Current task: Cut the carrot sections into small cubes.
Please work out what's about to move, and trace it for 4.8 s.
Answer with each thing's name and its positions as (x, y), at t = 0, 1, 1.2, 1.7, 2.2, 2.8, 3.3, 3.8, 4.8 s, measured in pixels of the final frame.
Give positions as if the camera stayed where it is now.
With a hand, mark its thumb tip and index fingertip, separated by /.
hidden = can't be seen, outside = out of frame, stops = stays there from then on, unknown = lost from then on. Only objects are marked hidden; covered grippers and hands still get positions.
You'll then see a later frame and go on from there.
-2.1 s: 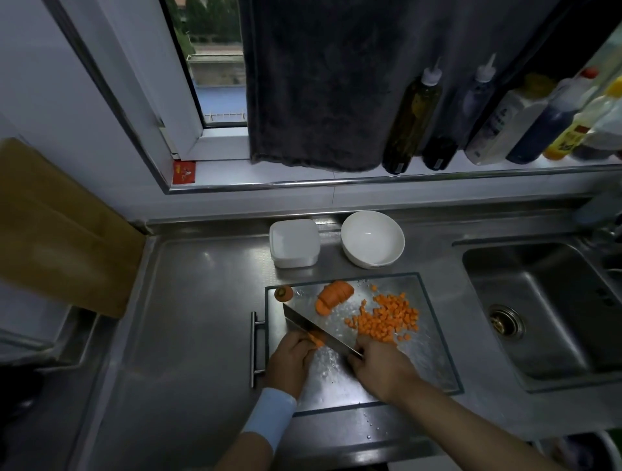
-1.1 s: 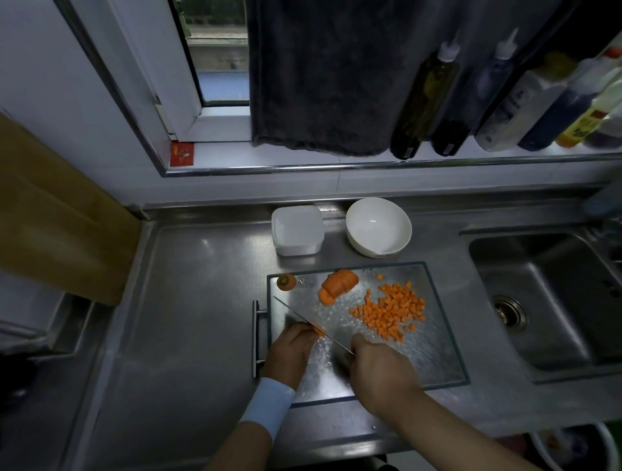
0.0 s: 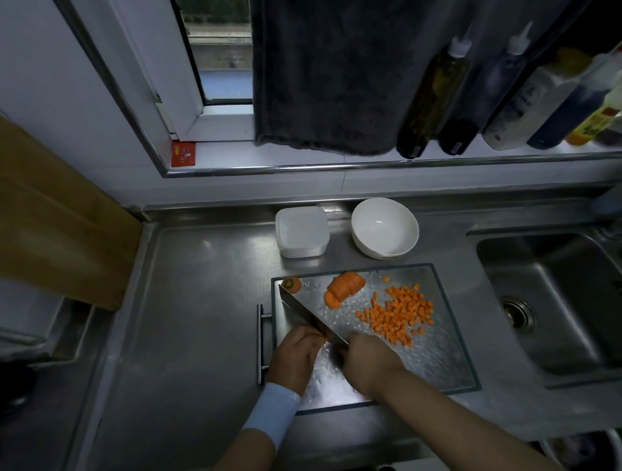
steel kitchen knife: (315, 320) (340, 322) (336, 324) (332, 330) (326, 335) (317, 328) (326, 337) (318, 325) (317, 329)
left hand: (316, 344)/(323, 339) (331, 345)/(327, 347) (332, 356)/(330, 346) (321, 349)/(325, 344) stops
right hand: (339, 348)/(343, 350) (365, 349)/(370, 360) (360, 351)/(367, 362) (354, 356)/(364, 360) (364, 369)/(364, 362) (343, 354)/(352, 356) (360, 372)/(362, 367) (341, 357)/(348, 358) (342, 363)/(347, 362)

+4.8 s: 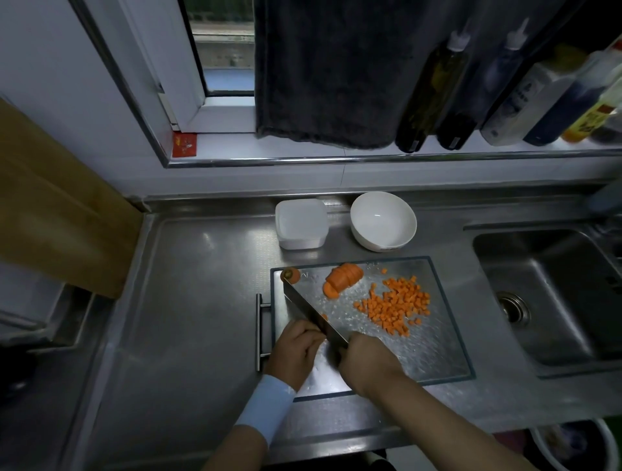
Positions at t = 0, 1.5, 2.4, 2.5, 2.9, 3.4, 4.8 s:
steel kitchen knife: (316, 318) (319, 315) (377, 290) (374, 290) (376, 284) (366, 279) (341, 281)
small bunch of carrot strips: (324, 322) (321, 339) (381, 319) (381, 320) (378, 315) (378, 315) hidden
stack of carrot slices: (330, 291) (330, 291) (330, 291) (330, 291) (330, 292) (324, 313) (328, 317)
left hand: (318, 339)/(324, 338) (316, 339)/(321, 336) (366, 330)/(357, 319) (373, 329)/(367, 327) (340, 301)/(340, 296) (344, 313)/(340, 311) (330, 307)/(332, 304)
right hand: (340, 350)/(345, 350) (340, 344)/(346, 348) (406, 314)/(407, 323) (402, 314)/(403, 323) (399, 305)/(406, 319) (389, 301)/(396, 314) (366, 301)/(369, 307)

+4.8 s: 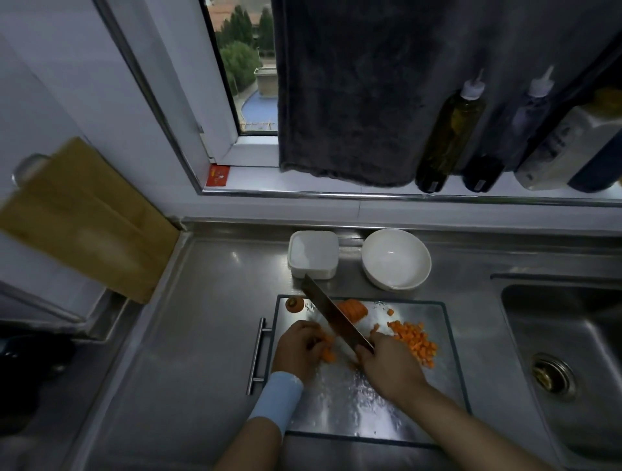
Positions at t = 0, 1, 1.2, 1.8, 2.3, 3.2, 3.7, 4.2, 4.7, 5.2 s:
steel kitchen knife: (336, 319) (341, 318) (349, 315) (336, 335) (329, 358) (323, 367) (373, 362) (359, 345) (340, 361) (328, 357)
stack of carrot slices: (328, 352) (331, 355) (332, 355) (333, 356) (322, 365) (331, 370) (331, 370) (331, 371) (320, 377) (319, 374)
left hand: (325, 343)/(327, 340) (337, 369)/(333, 359) (352, 377)/(355, 372) (335, 363)/(336, 359) (322, 378)/(324, 373) (325, 379)/(327, 368) (359, 343)/(362, 348) (293, 334)/(305, 330) (326, 379)/(324, 370) (319, 381)/(321, 377)
right hand: (358, 343)/(362, 350) (364, 342)/(370, 355) (374, 341)/(382, 355) (360, 358)/(366, 368) (361, 386)/(361, 391) (371, 393)/(363, 383) (391, 369)/(385, 357) (388, 371)/(391, 377) (358, 389)/(360, 398) (362, 380)/(363, 386)

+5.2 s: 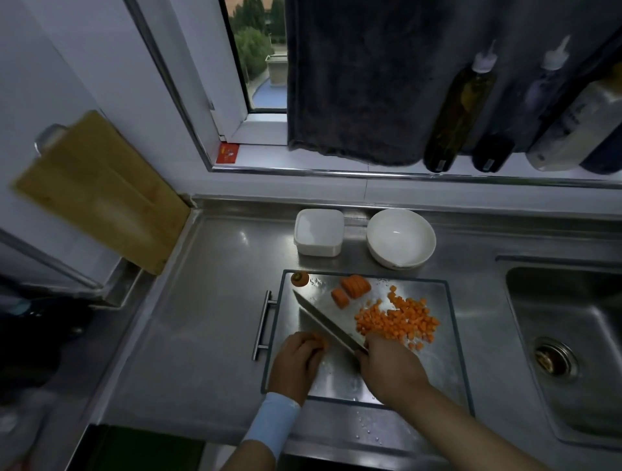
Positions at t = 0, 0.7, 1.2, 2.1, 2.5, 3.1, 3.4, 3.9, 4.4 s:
steel kitchen knife: (330, 325) (316, 334) (320, 330) (311, 319) (312, 324) (317, 328) (316, 327) (312, 321) (324, 333)
stack of carrot slices: (322, 342) (322, 335) (323, 333) (323, 335) (322, 334) (330, 333) stops
right hand: (362, 347)/(363, 353) (361, 360)/(353, 345) (365, 360)/(356, 348) (340, 346)/(342, 350) (336, 343)/(342, 343) (358, 358)/(355, 348) (352, 356)/(353, 353) (344, 351)/(344, 352) (358, 368)/(358, 370)

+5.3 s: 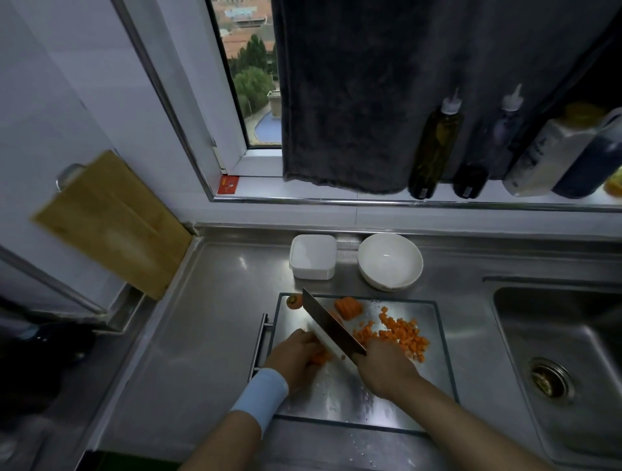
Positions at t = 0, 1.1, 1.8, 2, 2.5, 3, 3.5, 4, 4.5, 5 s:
steel kitchen knife: (332, 326) (317, 342) (321, 344) (321, 347) (320, 348) (320, 350) (320, 350) (319, 350) (316, 352) (311, 363)
left hand: (324, 361)/(330, 347) (310, 377)/(316, 371) (313, 377)/(318, 365) (318, 380)/(322, 377) (325, 387)/(323, 380) (324, 383)/(325, 379) (317, 380)/(322, 376) (316, 386)/(322, 382) (319, 393)/(327, 385) (321, 393)/(331, 381)
right hand: (353, 351)/(359, 362) (337, 363)/(347, 369) (338, 367)/(350, 377) (338, 370)/(350, 377) (339, 375)/(349, 382) (339, 374)/(349, 382) (339, 376)/(351, 381) (340, 377)/(350, 381) (336, 375)/(349, 381) (350, 397)/(350, 385)

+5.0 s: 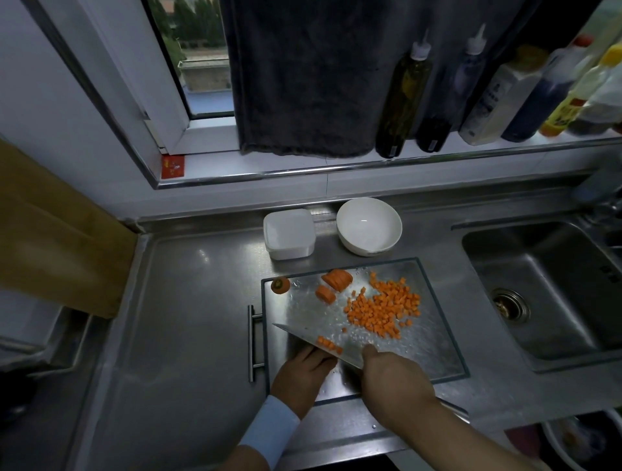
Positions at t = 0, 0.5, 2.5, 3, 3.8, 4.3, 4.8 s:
steel kitchen knife: (321, 346) (319, 342) (316, 336) (315, 332) (319, 343) (302, 329) (303, 330)
left hand: (330, 371)/(339, 357) (330, 371)/(339, 357) (325, 371)/(334, 357) (325, 372)/(333, 355) (323, 364)/(329, 352) (319, 361)/(329, 360) (317, 362)/(323, 361)
right hand: (370, 369)/(365, 356) (368, 366)/(363, 356) (353, 368)/(355, 365) (347, 359)/(352, 358) (356, 373)/(358, 374) (332, 358)/(339, 358) (330, 360)/(339, 359)

